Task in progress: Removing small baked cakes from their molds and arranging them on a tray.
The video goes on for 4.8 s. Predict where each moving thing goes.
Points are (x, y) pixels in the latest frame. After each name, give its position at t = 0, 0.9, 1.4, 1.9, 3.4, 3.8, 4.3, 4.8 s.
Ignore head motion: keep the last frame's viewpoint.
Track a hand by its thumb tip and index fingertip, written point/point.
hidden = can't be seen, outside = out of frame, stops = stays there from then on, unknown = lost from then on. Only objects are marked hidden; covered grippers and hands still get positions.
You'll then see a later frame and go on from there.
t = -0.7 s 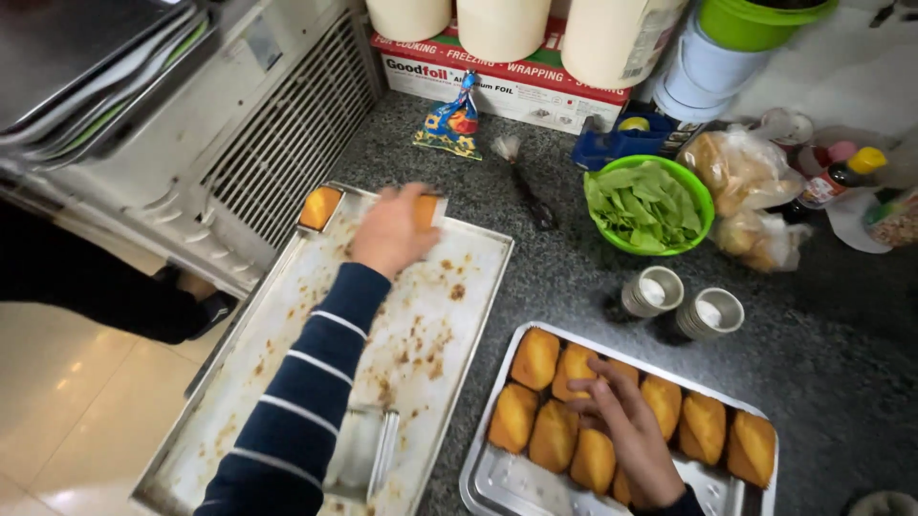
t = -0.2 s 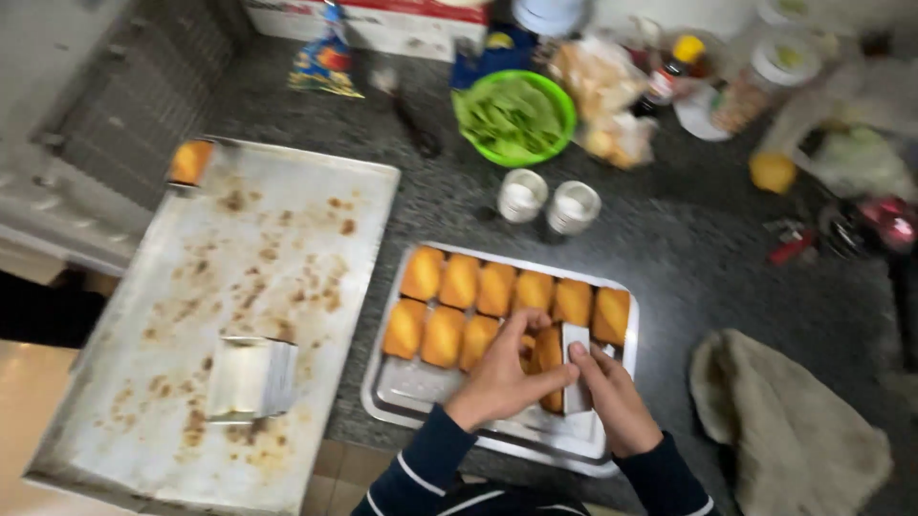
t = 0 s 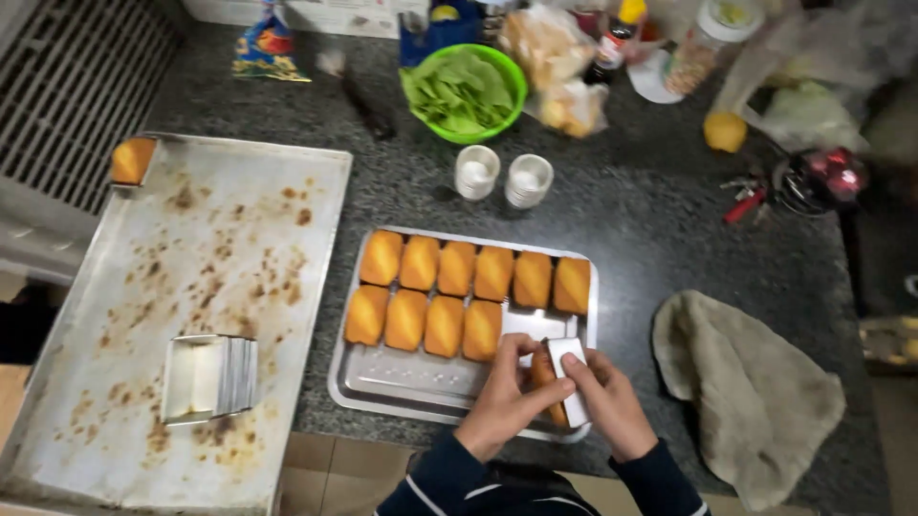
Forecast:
small golden cake: (545, 380) (534, 384) (524, 342) stops
small rectangular metal mold: (568, 380) (581, 393) (568, 351) (564, 347) (190, 380) stops
small golden cake: (132, 159) (132, 159) (132, 159) (132, 159) (132, 159) (133, 149) (164, 129) (435, 226)
small rectangular metal mold: (135, 165) (135, 165) (135, 165) (135, 165) (135, 165) (145, 153) (177, 131) (446, 240)
left hand: (567, 382)/(538, 354) (525, 428)/(508, 407) (521, 392)/(506, 361) (520, 390)/(497, 360) (156, 298)/(82, 257) (161, 167)/(104, 126) (180, 146)/(162, 111) (447, 259)/(452, 199)
right hand: (567, 356)/(556, 356) (615, 377)/(576, 366) (597, 332)/(564, 319) (595, 329)/(562, 313) (395, 287)/(386, 271) (460, 269)/(449, 261) (430, 248)/(419, 244) (479, 264)/(448, 257)

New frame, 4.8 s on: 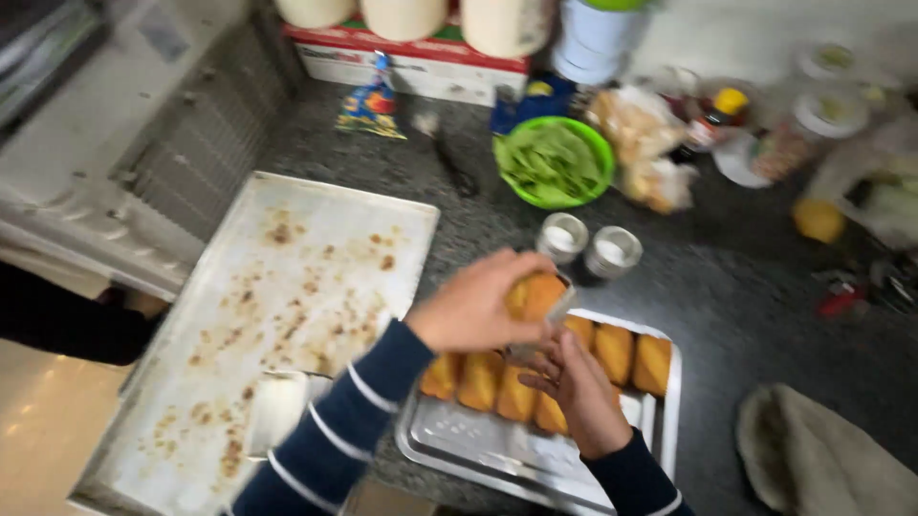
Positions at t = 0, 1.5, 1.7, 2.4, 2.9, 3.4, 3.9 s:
small golden cake: (536, 297) (650, 491) (630, 484) (643, 432) (650, 422) stops
small rectangular metal mold: (545, 311) (718, 497) (707, 497) (715, 452) (648, 453) (256, 433) (305, 399)
left hand: (548, 332)/(555, 272) outside/(602, 477) outside/(602, 501) (656, 495)/(616, 453) (667, 510)/(593, 407) (289, 442)/(206, 398) (329, 379)/(262, 333)
right hand: (569, 336)/(535, 323) (764, 493)/(697, 467) (753, 495)/(692, 468) (754, 450)/(696, 431) (667, 444)/(642, 390) (506, 402)/(490, 369) (569, 347)/(559, 329)

